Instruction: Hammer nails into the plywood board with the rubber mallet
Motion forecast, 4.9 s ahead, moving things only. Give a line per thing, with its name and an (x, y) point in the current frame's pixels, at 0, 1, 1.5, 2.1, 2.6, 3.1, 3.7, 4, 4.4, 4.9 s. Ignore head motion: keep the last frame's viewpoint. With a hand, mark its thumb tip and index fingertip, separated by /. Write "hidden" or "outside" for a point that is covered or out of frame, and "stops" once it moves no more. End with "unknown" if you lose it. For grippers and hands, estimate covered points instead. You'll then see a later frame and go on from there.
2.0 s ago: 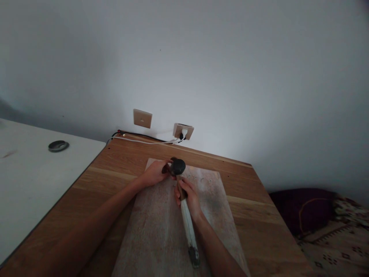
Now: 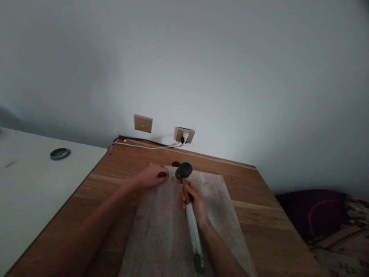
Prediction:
rubber mallet: (189, 205) (181, 205) (182, 205) (181, 207) (192, 206) (220, 238) (195, 211) stops
plywood board: (184, 220) (184, 220) (184, 220) (184, 220) (184, 220) (184, 220) (181, 223) (181, 219) (229, 227) (252, 225)
left hand: (165, 178)/(166, 180) (165, 179)/(167, 177) (165, 178)/(166, 177) (164, 178)/(167, 177) (165, 178)/(165, 178) (165, 178)/(165, 178) (163, 177)/(164, 166) (150, 180)/(156, 159) (186, 185)/(186, 164) (236, 237)/(239, 227)
right hand: (186, 184)/(179, 185) (176, 187)/(171, 188) (175, 187)/(171, 189) (174, 187)/(168, 188) (194, 185)/(189, 184) (220, 216)/(214, 214) (234, 248)/(228, 239) (190, 264)/(194, 240) (246, 258)/(243, 240) outside

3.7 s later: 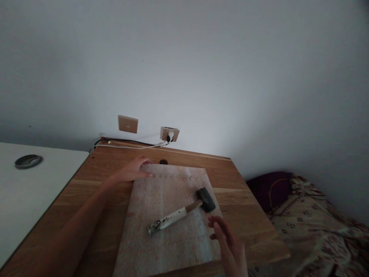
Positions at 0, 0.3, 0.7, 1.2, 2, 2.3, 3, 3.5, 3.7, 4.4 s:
plywood board: (171, 213) (172, 210) (212, 210) (230, 206) (191, 203) (176, 204) stops
left hand: (152, 175)/(153, 165) (139, 180)/(144, 160) (175, 181)/(173, 161) (217, 217)/(219, 209) (162, 217)/(163, 202) (140, 197)/(140, 191) (152, 169)/(155, 169) (154, 164)/(153, 165) (157, 171)/(157, 171) (162, 167)/(158, 170)
right hand: (215, 225)/(211, 220) (181, 247)/(184, 226) (225, 232)/(223, 219) (282, 254)/(271, 237) (245, 242)/(240, 231) (227, 209)/(224, 205) (195, 171)/(192, 174) (206, 157)/(204, 159) (202, 158)/(200, 163) (198, 153)/(194, 161)

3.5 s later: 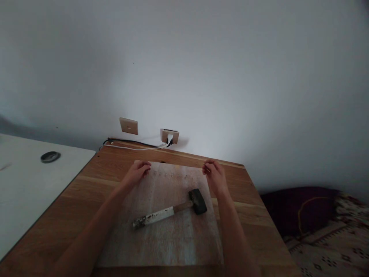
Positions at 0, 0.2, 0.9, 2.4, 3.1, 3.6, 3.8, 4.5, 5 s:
bunch of small nails: hidden hidden hidden hidden (161, 183) (162, 186) (162, 188) (164, 192) (164, 192)
left hand: (150, 166)/(150, 167) (154, 173)/(154, 173) (158, 170)/(154, 173) (168, 176)/(164, 177) (162, 173)/(165, 169) unknown
right hand: (205, 164)/(203, 165) (200, 164)/(199, 169) (196, 158)/(192, 167) (172, 170)/(174, 171) (159, 174)/(160, 176) (163, 180)/(158, 174) (190, 183)/(184, 182) (225, 212)/(219, 206) (212, 222)/(212, 213)

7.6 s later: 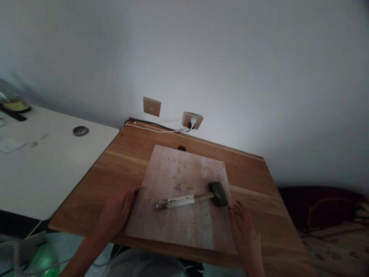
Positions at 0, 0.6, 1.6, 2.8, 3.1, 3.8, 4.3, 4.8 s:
rubber mallet: (195, 199) (203, 201) (230, 214) stops
plywood board: (186, 196) (195, 198) stops
small metal nail: hidden hidden hidden (177, 186) (170, 184) (171, 184) stops
left hand: (133, 190)/(140, 191) (155, 198)/(154, 193) (169, 188)/(171, 184) (175, 190)/(177, 188) (168, 188)/(169, 185) (168, 189)/(172, 184) (172, 186)/(174, 184) (172, 185)/(173, 186)
right hand: (230, 211)/(234, 202) (204, 206)/(200, 198) (228, 208)/(239, 197) (230, 205)/(231, 198) stops

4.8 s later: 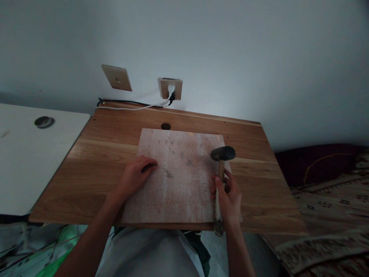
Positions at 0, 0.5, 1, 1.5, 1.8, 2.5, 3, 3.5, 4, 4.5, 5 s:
rubber mallet: (220, 184) (221, 184) (207, 189) (174, 199) (174, 200) (175, 200) (176, 200) (187, 200) (199, 201) stops
left hand: (154, 166)/(156, 166) (154, 167)/(156, 164) (155, 168)/(156, 168) (153, 169)/(157, 157) (152, 169)/(157, 153) (152, 170)/(157, 154) (153, 169)/(158, 154) (154, 169)/(158, 157) (157, 172)/(164, 162) (165, 169)/(172, 166) (161, 168)/(165, 167)
right hand: (217, 176)/(221, 169) (216, 175)/(218, 172) (201, 178)/(197, 177) (166, 192)/(165, 190) (166, 195)/(164, 192) (168, 196)/(166, 192) (169, 194)/(167, 189) (180, 191)/(178, 186) (194, 192)/(190, 187) (193, 192)/(189, 193) (194, 192)/(189, 191)

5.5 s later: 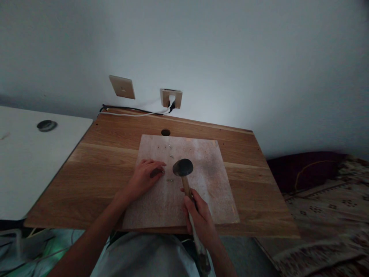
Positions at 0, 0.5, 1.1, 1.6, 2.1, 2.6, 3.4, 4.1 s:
rubber mallet: (190, 203) (181, 203) (180, 205) (187, 203) (203, 204) (202, 203) (201, 203) (188, 203)
left hand: (161, 172)/(166, 167) (158, 172)/(166, 162) (157, 173)/(166, 163) (160, 173)/(166, 165) (170, 182)/(177, 182) (168, 168)/(171, 169) (170, 172)/(173, 171) (166, 172)/(171, 165)
right hand: (185, 195)/(180, 191) (174, 197)/(170, 192) (173, 200)/(170, 194) (181, 196)/(176, 192) (199, 194)/(193, 191) (200, 193)/(193, 192) (198, 194)/(193, 194) (181, 197)/(177, 195)

